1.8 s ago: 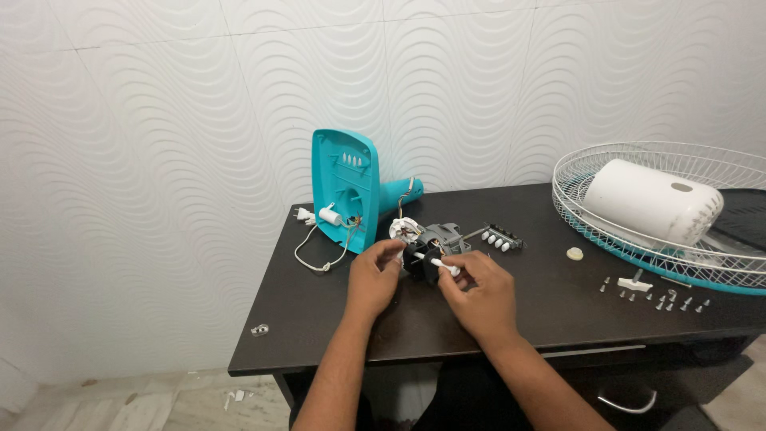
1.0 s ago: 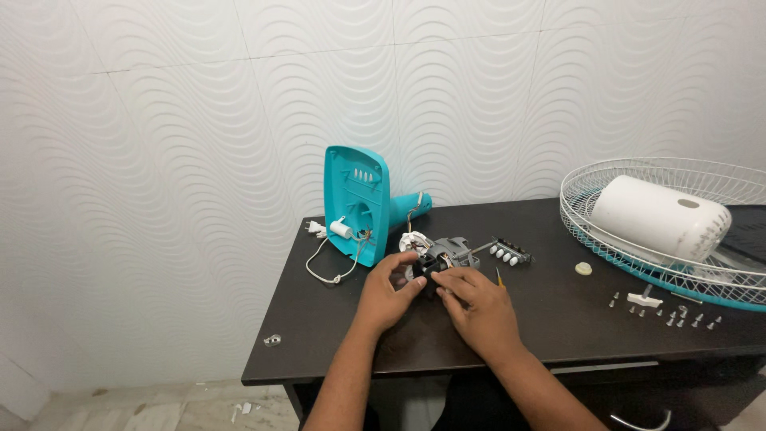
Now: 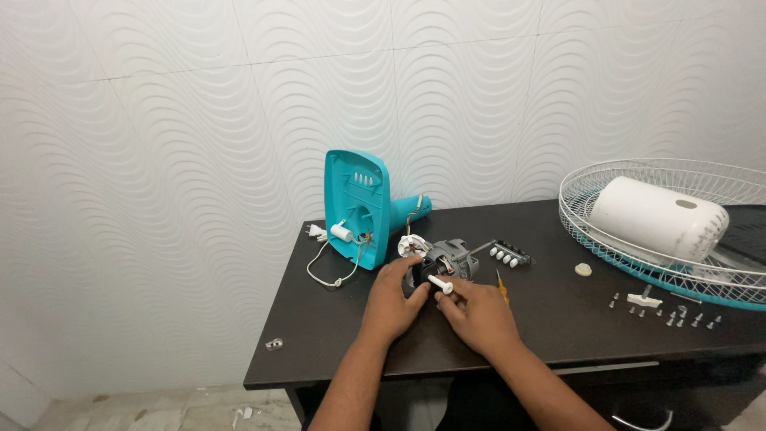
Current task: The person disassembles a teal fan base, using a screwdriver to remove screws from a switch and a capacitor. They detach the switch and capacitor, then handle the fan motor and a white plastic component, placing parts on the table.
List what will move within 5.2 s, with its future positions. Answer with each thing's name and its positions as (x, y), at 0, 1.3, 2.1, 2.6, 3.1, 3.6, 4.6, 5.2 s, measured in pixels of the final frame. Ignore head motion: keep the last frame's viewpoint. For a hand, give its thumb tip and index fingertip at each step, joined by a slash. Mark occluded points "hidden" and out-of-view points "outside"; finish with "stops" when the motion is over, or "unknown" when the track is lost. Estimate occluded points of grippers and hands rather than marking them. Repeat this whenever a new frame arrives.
white oscillation pin with black gearbox cover: (436, 281) (442, 284) (445, 282) (447, 280) (452, 266) (461, 266) (437, 263) (459, 270)
small cream plastic gear: (583, 269) (583, 269) (583, 269) (583, 269) (583, 269) (583, 269) hidden (535, 247)
left hand: (426, 288)/(418, 258) (432, 289)/(428, 261) (433, 289)/(421, 261) (434, 294)/(418, 261) (427, 282)/(409, 253) (453, 292)/(445, 295) (449, 287)/(445, 288) (451, 293)/(449, 286)
right hand: (438, 297)/(438, 276) (442, 291)/(450, 289) (453, 286)/(457, 285) (456, 286)/(461, 284) (481, 271)/(475, 276) (479, 282)/(474, 276) (590, 261)/(575, 232) (538, 256)/(531, 217)

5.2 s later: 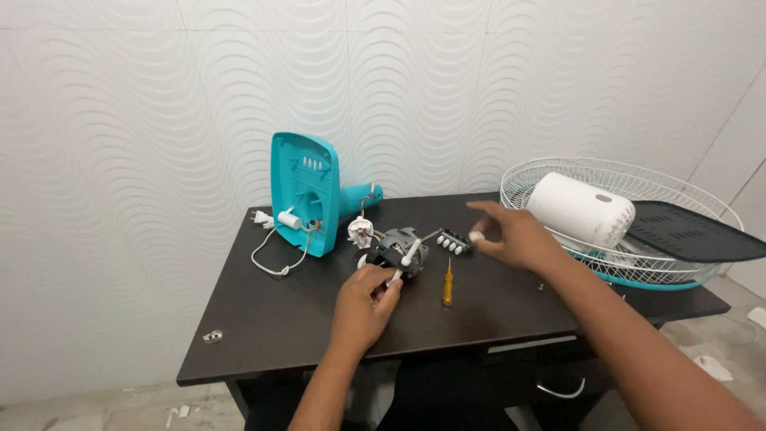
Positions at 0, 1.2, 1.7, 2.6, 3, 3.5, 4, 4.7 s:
white oscillation pin with black gearbox cover: (406, 260) (390, 265) (396, 273) (406, 275) (407, 277) (406, 277) (405, 275) (400, 269)
small cream plastic gear: (476, 237) (387, 256) (395, 266) (442, 265) (431, 268) (429, 264) (424, 265) (402, 268)
right hand: (480, 246)/(473, 209) (418, 263)/(411, 237) (435, 258)/(431, 240) (430, 267)/(445, 259) (420, 268)/(434, 261) (423, 272)/(431, 260) (426, 267)/(431, 260) (444, 264)/(442, 255)

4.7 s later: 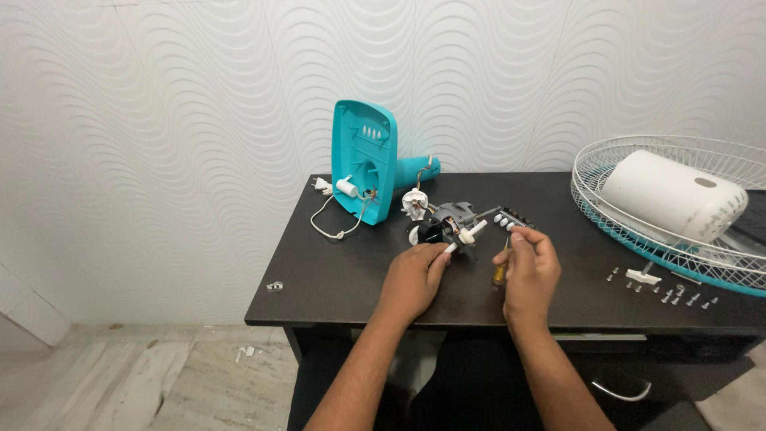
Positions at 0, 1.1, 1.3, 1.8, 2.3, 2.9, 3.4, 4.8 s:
white oscillation pin with black gearbox cover: (463, 239) (459, 242) (455, 243) (446, 240) (445, 247) (447, 259) (444, 256) (442, 251)
small cream plastic gear: (467, 237) (460, 235) (456, 235) (446, 229) (433, 235) (434, 245) (432, 242) (431, 237)
left hand: (447, 254)/(448, 248) (458, 268)/(461, 261) (456, 269)/(461, 270) (448, 260)/(452, 264) (439, 247)/(444, 260) (452, 255)/(427, 271) (450, 256)/(429, 263) (425, 242)/(418, 220)
right hand: (511, 238)/(510, 229) (462, 251)/(464, 241) (461, 250)/(462, 239) (465, 248)/(459, 240) (456, 257)/(452, 258) (447, 268)/(452, 260) (441, 269)/(449, 262) (436, 252)/(443, 256)

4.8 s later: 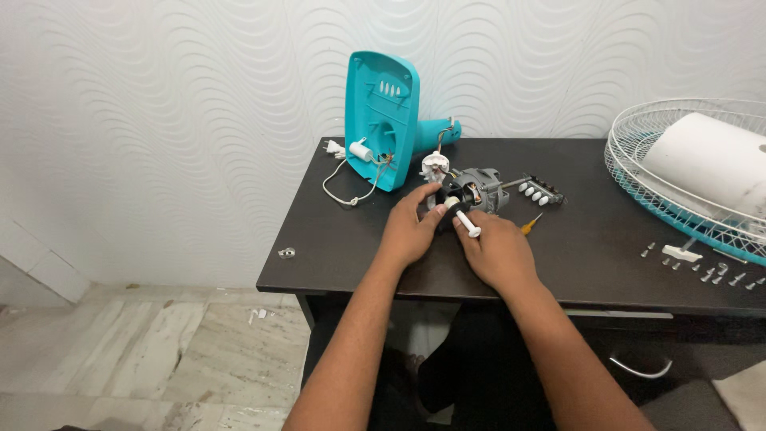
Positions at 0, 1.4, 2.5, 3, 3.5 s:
white oscillation pin with black gearbox cover: (462, 219) (455, 210) (444, 215) (451, 213) (471, 214)
grey fan motor: (479, 192) (475, 191) (475, 199) (478, 196) (498, 196)
left hand: (444, 210)/(437, 186) (442, 213)/(440, 182) (432, 214)/(437, 183) (442, 213)/(441, 184) (461, 214)/(459, 185)
right hand: (456, 220)/(464, 224) (467, 221)/(468, 210) (452, 251)/(450, 225) (455, 244)/(457, 227) (628, 267)/(632, 260)

